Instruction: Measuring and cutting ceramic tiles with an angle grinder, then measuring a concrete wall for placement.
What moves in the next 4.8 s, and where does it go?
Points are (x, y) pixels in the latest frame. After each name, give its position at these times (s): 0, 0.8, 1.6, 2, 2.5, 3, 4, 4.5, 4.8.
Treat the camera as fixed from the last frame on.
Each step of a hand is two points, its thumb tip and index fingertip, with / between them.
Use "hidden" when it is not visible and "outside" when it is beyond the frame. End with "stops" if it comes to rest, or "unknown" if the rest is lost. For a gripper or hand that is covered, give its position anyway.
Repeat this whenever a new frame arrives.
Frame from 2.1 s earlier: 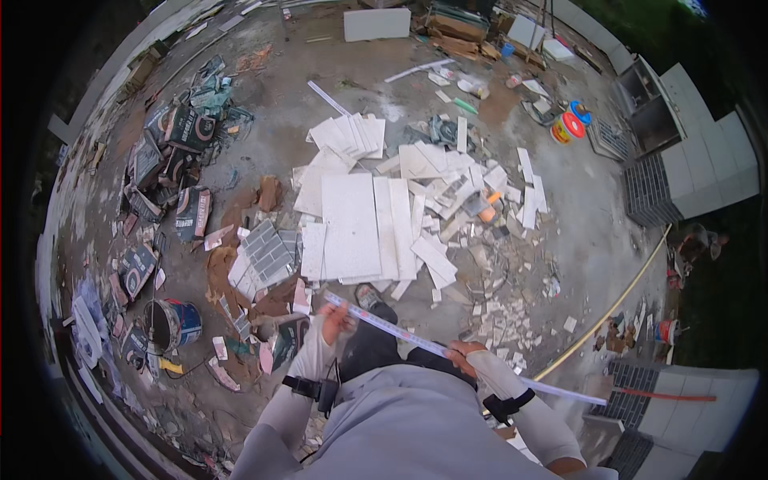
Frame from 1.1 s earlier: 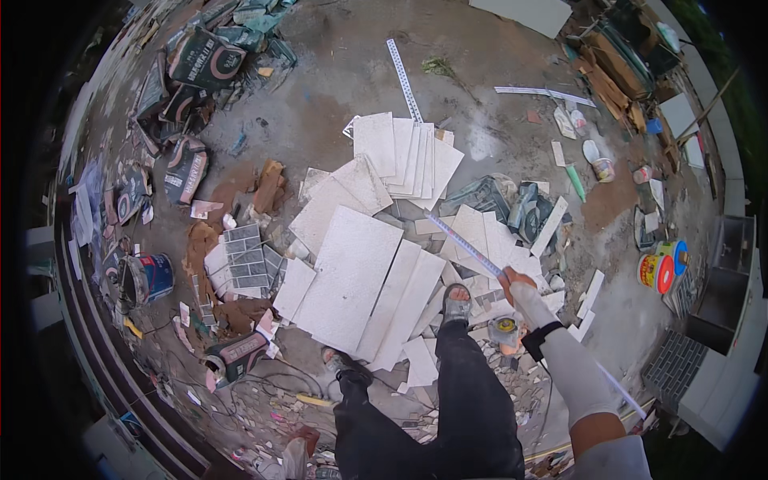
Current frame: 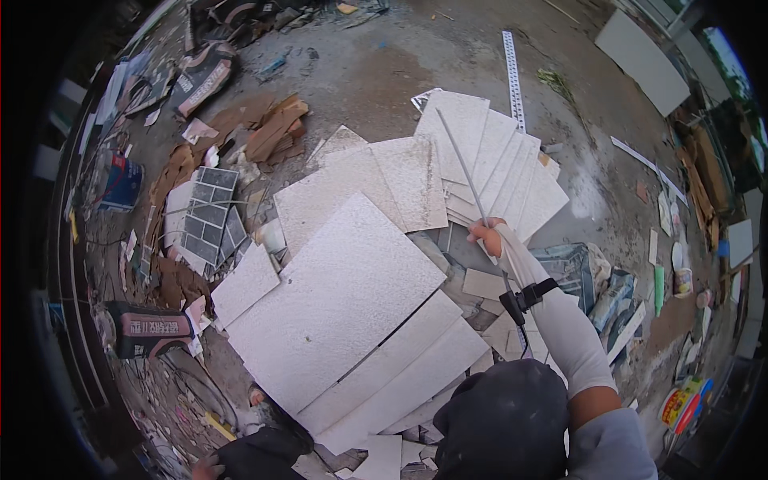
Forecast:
measuring tape strip: (486, 226) (406, 210) (446, 226) (431, 217) (434, 205) (408, 144) hidden outside outside
square beige textured tile: (330, 198) (330, 198) (330, 198) (330, 198) (345, 201) (326, 179) outside (208, 419) (176, 387)
large white textured tile: (336, 302) (344, 315) (363, 338) stops
long thin tile sliver: hidden hidden (335, 253) (335, 253) (335, 253) (308, 241) (305, 248) stops
left hand: (229, 479)/(222, 468) outside outside outside outside (186, 469)/(186, 458) outside (132, 415)/(151, 403) (102, 386)/(124, 374)
right hand: (473, 227)/(473, 235) (366, 222)/(362, 216) (435, 230)/(437, 225) (416, 226)/(424, 226) (416, 202)/(420, 208) (392, 158)/(404, 153) unknown

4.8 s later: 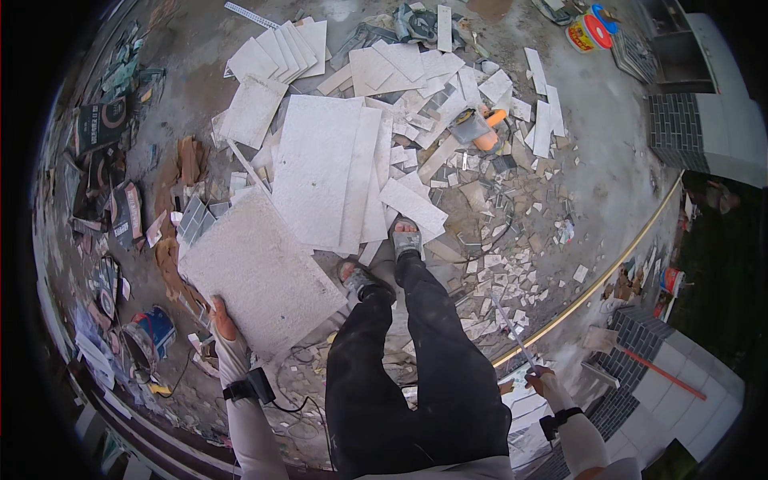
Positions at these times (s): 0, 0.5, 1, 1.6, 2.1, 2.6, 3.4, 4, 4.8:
measuring tape strip: (536, 374) (532, 263) (527, 161) (494, 166) (454, 167) (424, 168) (463, 163) (448, 160) (451, 146)
square beige textured tile: (260, 275) (363, 250) (486, 184) (460, 179) (422, 187) (385, 187) (395, 184) stops
narrow white rectangular tile offcut: (414, 210) (414, 210) (414, 210) (408, 190) (339, 222) (348, 181) (369, 184) stops
left hand: (215, 298)/(226, 289) (316, 249)/(327, 248) (432, 211)/(420, 204) (408, 219)/(421, 198) (334, 250)/(317, 227) (361, 193)/(337, 191) (380, 193)/(354, 192) stops
right hand: (526, 377)/(528, 373) (518, 267)/(520, 261) (517, 180)/(511, 175) (484, 174)/(485, 173) (447, 176)/(451, 177) (413, 176)/(417, 171) (455, 168)/(466, 163) (432, 162)/(434, 159) (419, 141)/(418, 141)

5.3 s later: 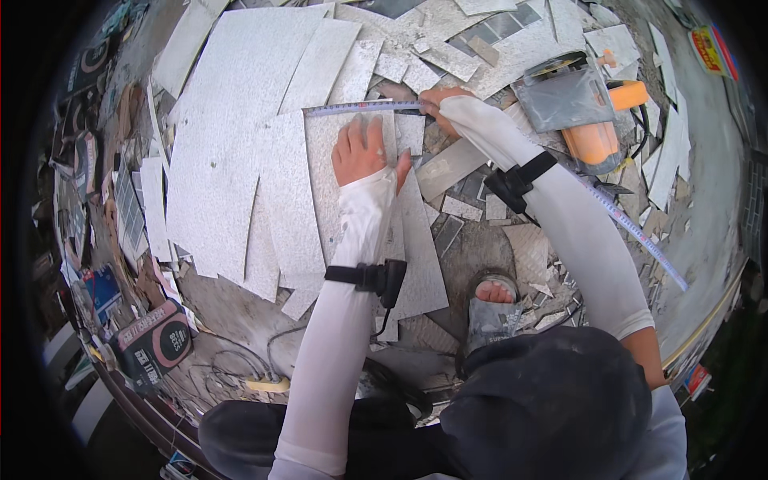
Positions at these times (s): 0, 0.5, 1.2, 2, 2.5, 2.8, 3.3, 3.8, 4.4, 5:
measuring tape strip: (504, 138) (523, 130) (497, 123) (496, 117) (489, 118) (487, 120) (493, 112) (482, 112) (487, 114) (479, 116)
narrow white rectangular tile offcut: (294, 196) (294, 196) (277, 193) (275, 191) (269, 196) (268, 198) (269, 195) (266, 199) stops
left hand: (402, 155)/(375, 117) (350, 171)/(306, 145) (309, 192)/(260, 173) (304, 195)/(257, 171) (299, 196)/(253, 172) stops
right hand: (428, 102)/(432, 111) (443, 103)/(440, 104) (435, 105)/(431, 100) (418, 102)/(418, 102) (403, 94)/(427, 113) (417, 105)/(400, 93) (424, 104)/(415, 97) (416, 100)/(396, 88) (413, 101)/(409, 100) (410, 99)/(397, 95)

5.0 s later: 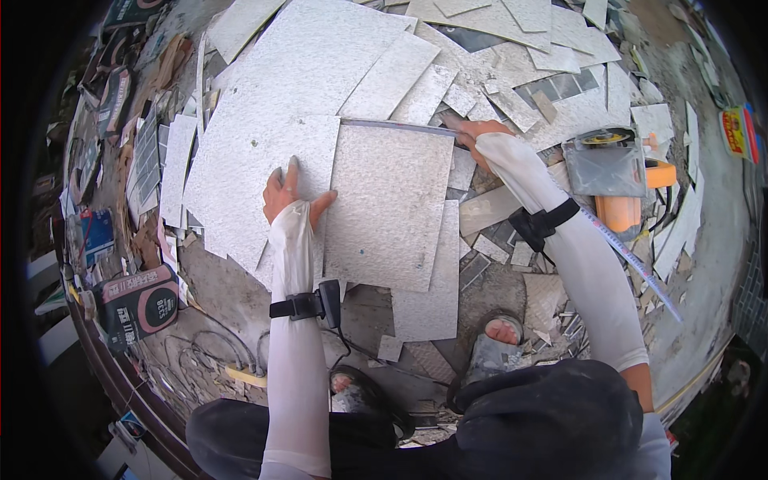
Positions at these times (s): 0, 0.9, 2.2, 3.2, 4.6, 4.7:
left hand: (330, 196)/(292, 165) (334, 199)/(302, 163) (333, 194)/(303, 158) (312, 187)/(300, 151) stops

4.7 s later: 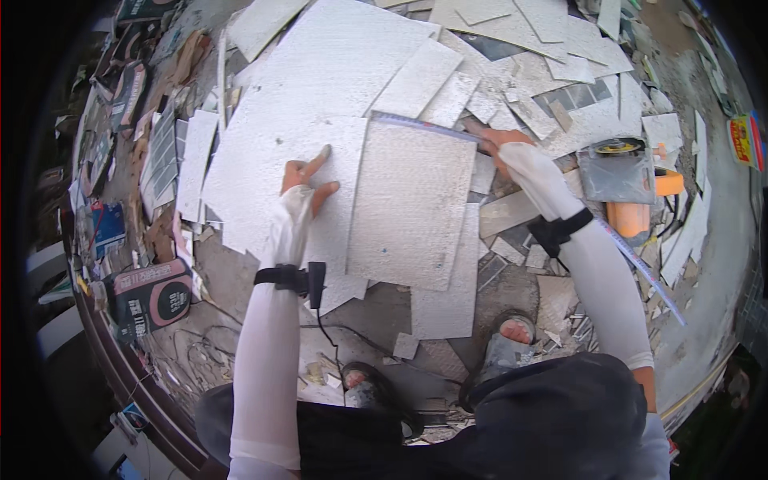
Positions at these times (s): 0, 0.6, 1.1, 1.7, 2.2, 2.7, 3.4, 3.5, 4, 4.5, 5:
measuring tape strip: (542, 172) (536, 294) (516, 305) (520, 305) (521, 304) (519, 306) (515, 311) stops
left hand: (335, 185)/(323, 150) (344, 179)/(332, 143) (343, 178)/(333, 142) (341, 176)/(331, 140) (338, 174)/(328, 139) (340, 176)/(328, 143) (340, 179)/(327, 144) (339, 178)/(326, 141) (341, 178)/(328, 142) (343, 179)/(343, 150) (344, 181)/(351, 156)
right hand: (492, 144)/(479, 129) (484, 274)/(489, 270) (467, 283)/(463, 280) (459, 276)/(466, 279) (456, 275)/(462, 275) (457, 279)/(463, 280) (450, 269)/(453, 269) (455, 275)/(458, 274) (465, 284)/(466, 282) stops

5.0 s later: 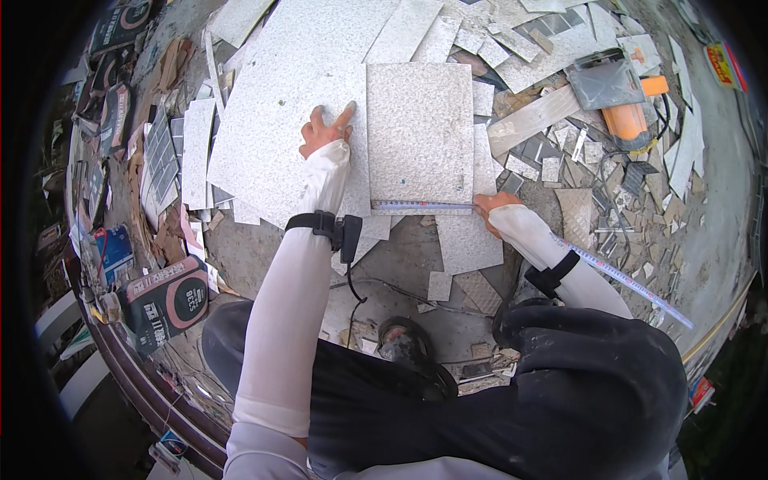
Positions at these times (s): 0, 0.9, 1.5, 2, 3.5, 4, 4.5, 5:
measuring tape strip: (538, 229) (536, 228) (535, 229) (536, 227) (548, 98) stops
left hand: (349, 131)/(352, 107) (353, 168)/(355, 105) (351, 166)/(352, 105) (351, 166)/(350, 105) (352, 175)/(352, 111) stops
right hand: (484, 208)/(484, 206) (487, 209)/(488, 209) (487, 211)/(482, 207) (486, 210)/(483, 207) (484, 69)/(466, 62) stops

